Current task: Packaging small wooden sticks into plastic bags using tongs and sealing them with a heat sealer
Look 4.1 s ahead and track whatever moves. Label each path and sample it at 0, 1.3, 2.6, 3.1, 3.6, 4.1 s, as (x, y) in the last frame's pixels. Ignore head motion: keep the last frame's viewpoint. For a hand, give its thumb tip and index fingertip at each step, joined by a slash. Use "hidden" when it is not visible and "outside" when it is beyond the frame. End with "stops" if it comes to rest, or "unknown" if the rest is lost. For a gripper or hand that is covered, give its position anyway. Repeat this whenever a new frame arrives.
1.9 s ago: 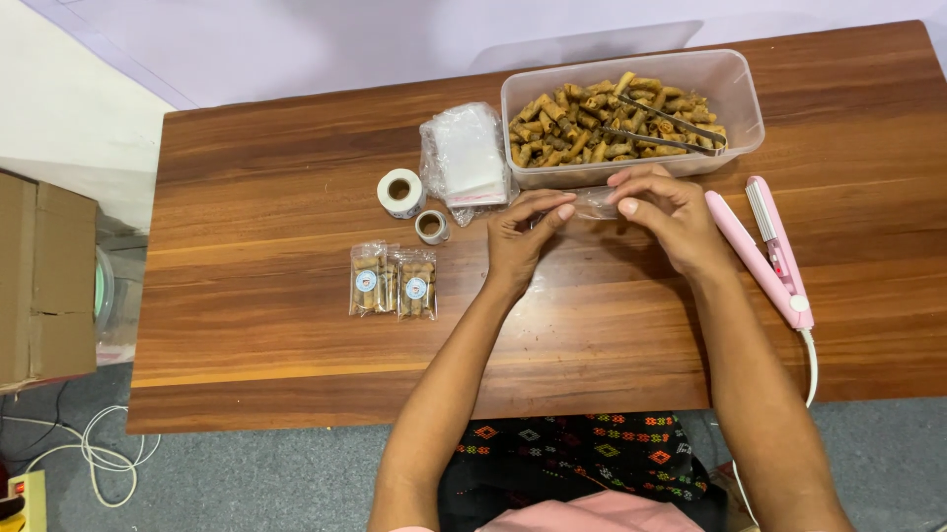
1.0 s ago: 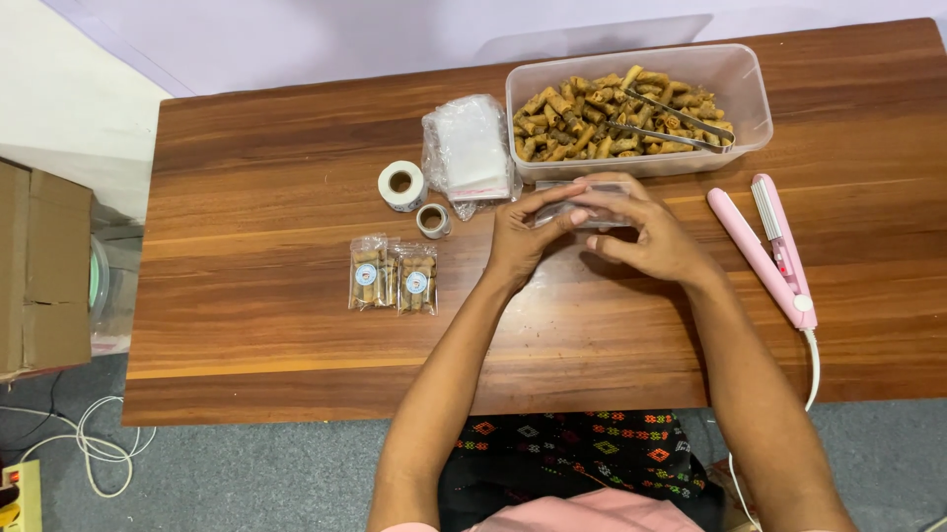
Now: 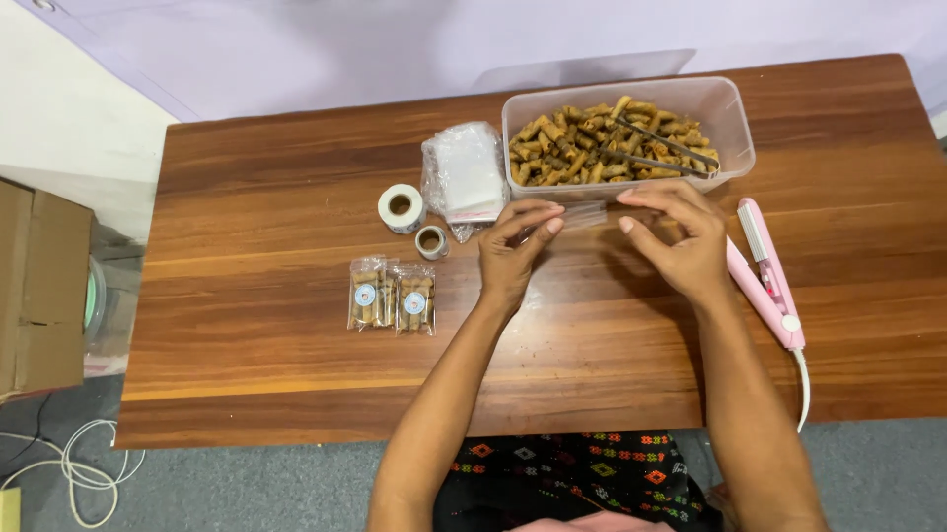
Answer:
small clear plastic bag: (579, 216) (552, 206) (541, 205) (541, 201) (549, 205) (557, 211)
metal tongs: (664, 152) (664, 152) (639, 149) (652, 159) (678, 173) (671, 176)
small golden-brown stick: hidden hidden hidden (585, 167) (601, 186) (595, 193)
left hand: (558, 222)/(557, 206) (541, 208)/(537, 196) (531, 205)/(528, 197) (529, 207)/(525, 195) (535, 209)/(531, 194) (544, 216)/(538, 195)
right hand: (616, 223)/(622, 199) (659, 187)/(677, 150) (646, 153)/(664, 133) (666, 154)/(681, 145) (708, 163)/(719, 160) (699, 166)/(707, 161)

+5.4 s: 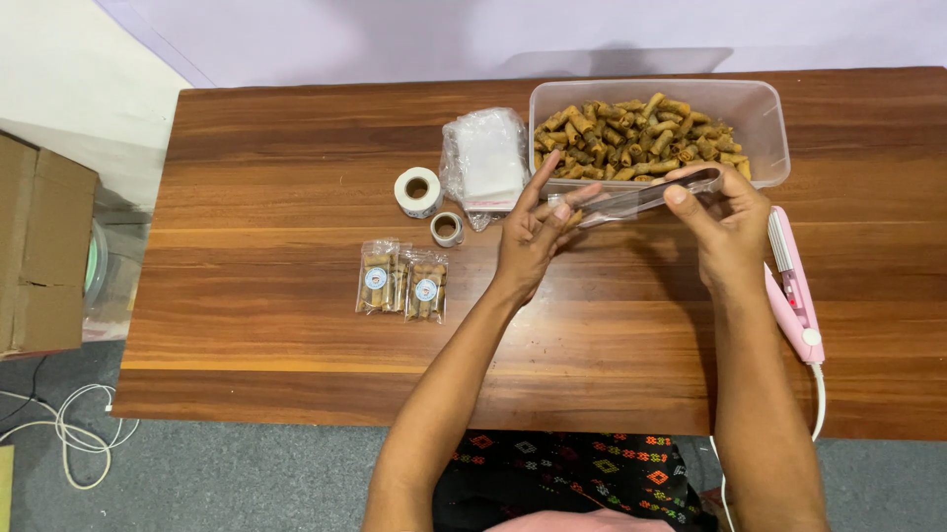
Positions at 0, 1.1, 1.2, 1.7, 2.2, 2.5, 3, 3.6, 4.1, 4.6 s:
small clear plastic bag: (598, 208) (595, 210) (596, 208) (591, 209) (591, 209) (591, 209) (594, 211) (588, 202) (578, 197) (572, 190)
metal tongs: (651, 194) (643, 197) (644, 197) (660, 191) (655, 192) (657, 193) (671, 189) (729, 154) (649, 158) (705, 148)
left hand: (568, 204)/(554, 150) (559, 203)/(555, 158) (572, 211)/(547, 153) (572, 228)/(572, 204) (574, 212)/(578, 196) (577, 212)/(573, 201) (575, 213)/(574, 197) (565, 202)/(562, 197) (556, 196)/(552, 192) (549, 197)/(546, 192)
right hand: (667, 185)/(677, 172) (663, 183)/(672, 176) (663, 182)/(673, 176) (688, 179)/(695, 171) (674, 184)/(685, 173) (678, 185)/(686, 174) (696, 179)/(702, 172) (761, 153)/(770, 151) (627, 165)/(656, 152) (735, 142)/(744, 140)

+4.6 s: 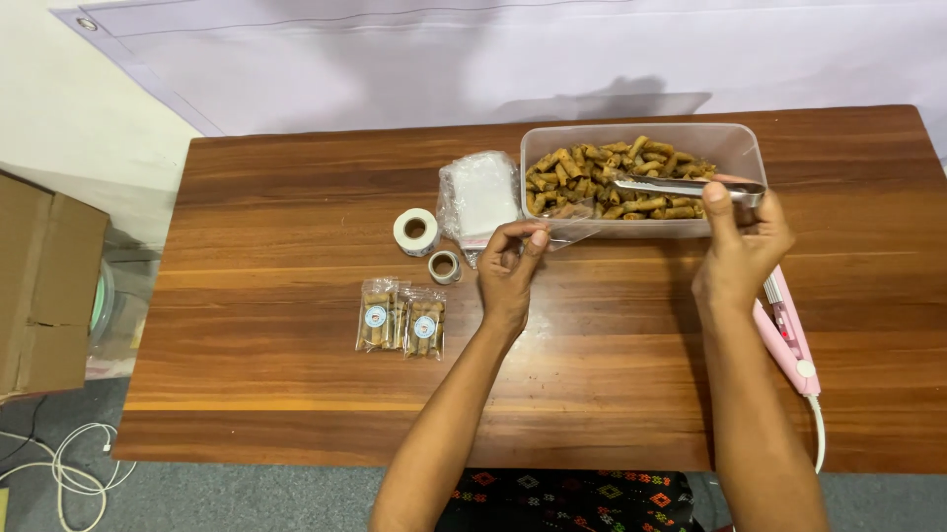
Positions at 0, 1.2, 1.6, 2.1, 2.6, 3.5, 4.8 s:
small clear plastic bag: (564, 229) (571, 238) (578, 235) (589, 244) (591, 245) (591, 240) (577, 243)
metal tongs: (688, 188) (680, 221) (662, 220) (653, 231) (654, 229) (655, 222) (692, 192)
small golden-brown stick: hidden (542, 244) (557, 247) (570, 255) (569, 255) (571, 257) hidden
small golden-brown stick: (611, 174) (603, 234) (583, 231) (580, 250) (574, 248) (573, 247) hidden
left hand: (542, 236)/(539, 231) (559, 248)/(529, 209) (562, 252)/(539, 218) (578, 264)/(567, 231) (578, 263)/(566, 227) (554, 242)/(567, 226) (566, 252)/(560, 235)
right hand: (716, 183)/(724, 180) (705, 210)/(715, 200) (686, 211)/(695, 201) (671, 220)/(680, 207) (673, 215)/(681, 208) (678, 210)/(685, 205) (718, 194)/(731, 186)

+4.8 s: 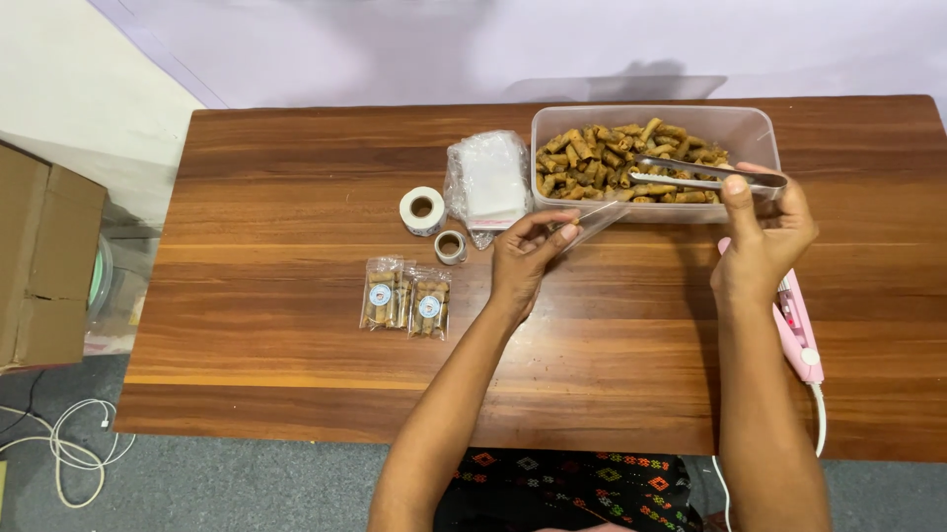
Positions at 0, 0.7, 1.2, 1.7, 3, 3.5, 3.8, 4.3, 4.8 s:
metal tongs: (707, 174) (629, 157) (638, 153) (674, 156) (726, 209) (721, 212) (702, 211) (682, 204) (667, 209)
small golden-brown stick: hidden hidden hidden (597, 143) (636, 221) (630, 224) (612, 224) (593, 206) (584, 214)
left hand: (576, 233)/(570, 215) (565, 225)/(557, 212) (562, 224)/(554, 212) (556, 221)/(550, 209) (560, 225)/(566, 207) (574, 234)/(570, 207) (560, 221)/(566, 190) (561, 225)/(534, 186) (555, 220)/(534, 184)
right hand: (734, 176)/(747, 169) (626, 161)/(648, 148) (637, 155)/(655, 147) (692, 151)/(707, 149) (753, 195)/(761, 193) (742, 202)/(753, 194) (720, 201)/(730, 194) (714, 196)/(721, 193) (697, 198)/(709, 207)

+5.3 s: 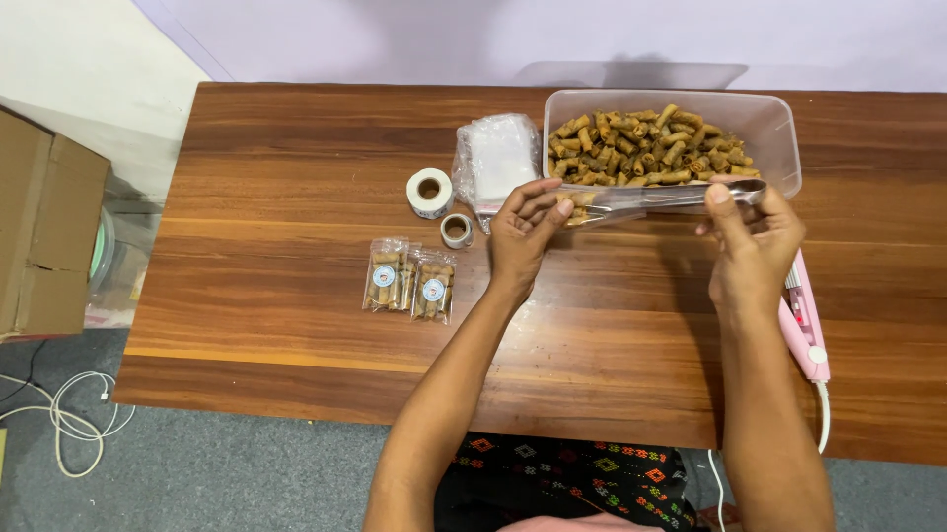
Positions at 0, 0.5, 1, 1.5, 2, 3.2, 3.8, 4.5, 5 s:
metal tongs: (682, 197) (686, 197) (684, 201) (670, 202) (672, 196) (789, 172) (721, 176) (709, 167) (752, 156)
left hand: (568, 208)/(557, 183) (581, 215)/(571, 183) (578, 211)/(571, 185) (581, 213)/(575, 179) (577, 210)/(575, 185) stops
right hand: (714, 189)/(721, 183) (718, 188)/(725, 189) (713, 191)/(720, 189) (693, 192)/(700, 190) (703, 189)/(711, 185) (805, 174)/(828, 167) (704, 184)/(722, 171) (690, 168)/(713, 156) (783, 153)/(793, 155)

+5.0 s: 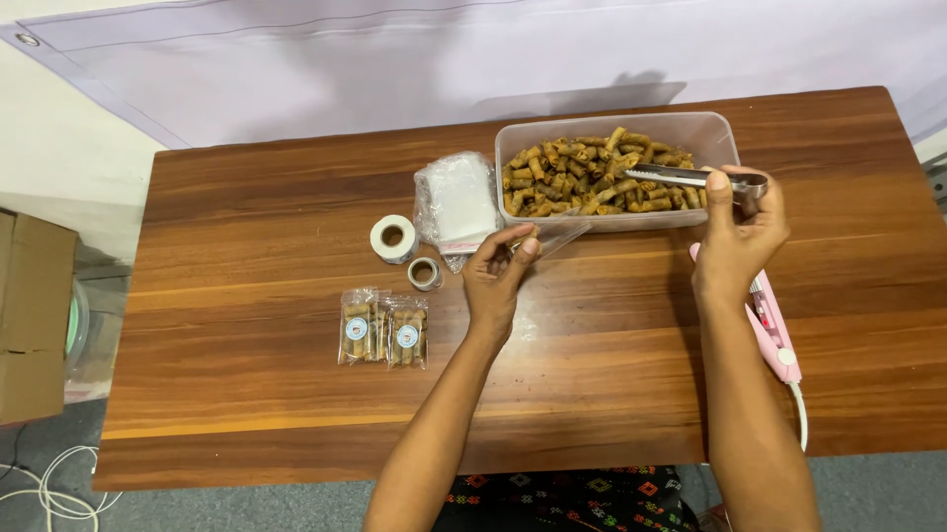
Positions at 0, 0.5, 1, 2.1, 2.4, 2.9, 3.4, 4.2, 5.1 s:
metal tongs: (692, 177) (664, 188) (691, 187) (674, 216) (650, 227) (644, 225) (648, 224) (651, 226) (635, 226)
small golden-brown stick: hidden hidden (608, 188) (565, 241) (565, 248) (558, 245) (559, 247) (558, 251) (548, 241)
left hand: (535, 243)/(530, 227) (535, 246)/(530, 228) (535, 247)/(531, 225) (541, 252)/(543, 232) (548, 258)/(546, 238) (549, 260)/(544, 239) (548, 258)/(545, 233) (550, 259)/(544, 230) (557, 263)/(540, 230)
right hand: (720, 173)/(730, 173) (675, 188)/(694, 179) (726, 180)/(734, 186) (702, 203)/(707, 197) (671, 208)/(682, 210) (670, 205)/(678, 213) (674, 208)/(683, 213) (678, 209)/(688, 210) (659, 210)/(669, 213)

